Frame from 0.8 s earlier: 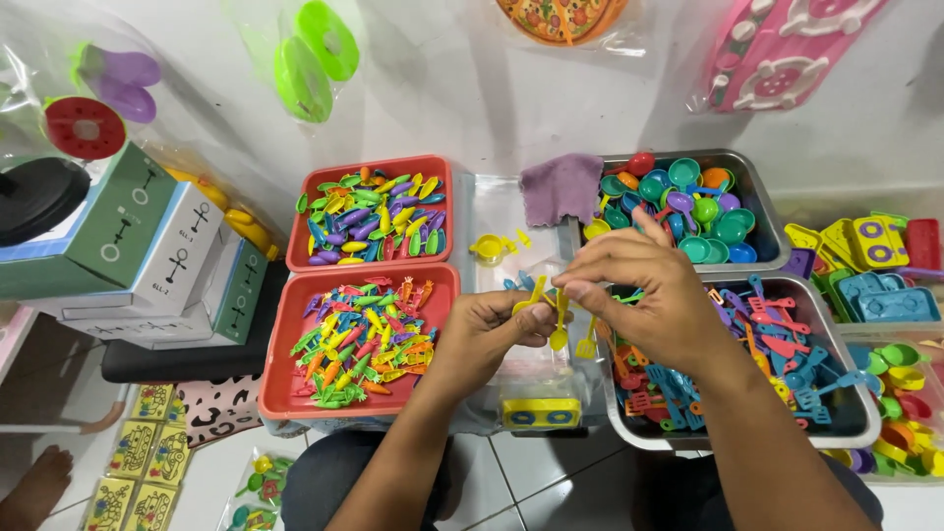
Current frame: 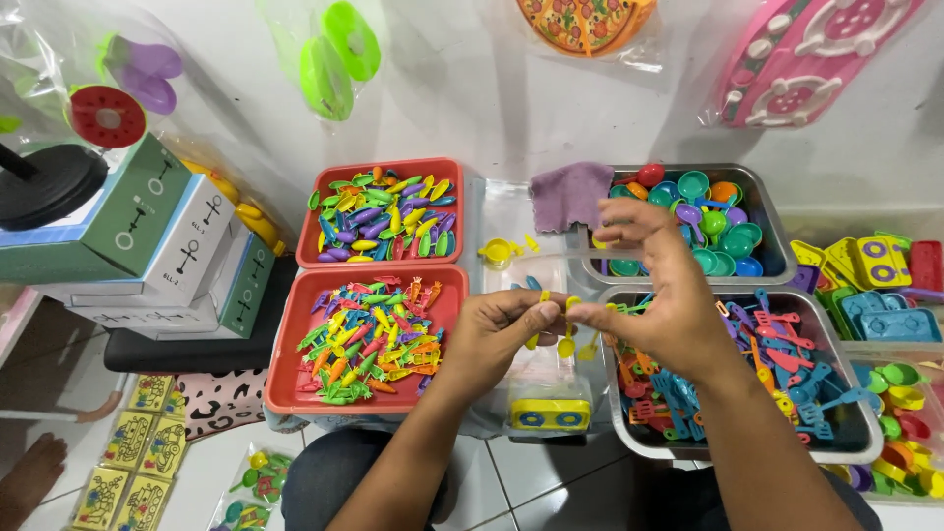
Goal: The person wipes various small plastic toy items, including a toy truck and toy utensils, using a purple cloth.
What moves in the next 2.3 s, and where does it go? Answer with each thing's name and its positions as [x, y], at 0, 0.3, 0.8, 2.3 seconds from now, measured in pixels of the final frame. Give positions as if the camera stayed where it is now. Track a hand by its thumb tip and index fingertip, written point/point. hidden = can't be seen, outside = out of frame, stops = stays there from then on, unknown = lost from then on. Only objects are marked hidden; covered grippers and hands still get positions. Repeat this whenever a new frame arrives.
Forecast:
clear plastic bag with yellow toy utensils and stove: [561, 327] [560, 318] [559, 313] [577, 287]
left hand: [551, 307]/[563, 301] [562, 332]/[563, 282] [572, 355]/[573, 346] [572, 367]/[579, 338]
right hand: [568, 315]/[590, 226] [588, 301]/[587, 286] [592, 295]/[589, 263] [615, 269]/[610, 242]

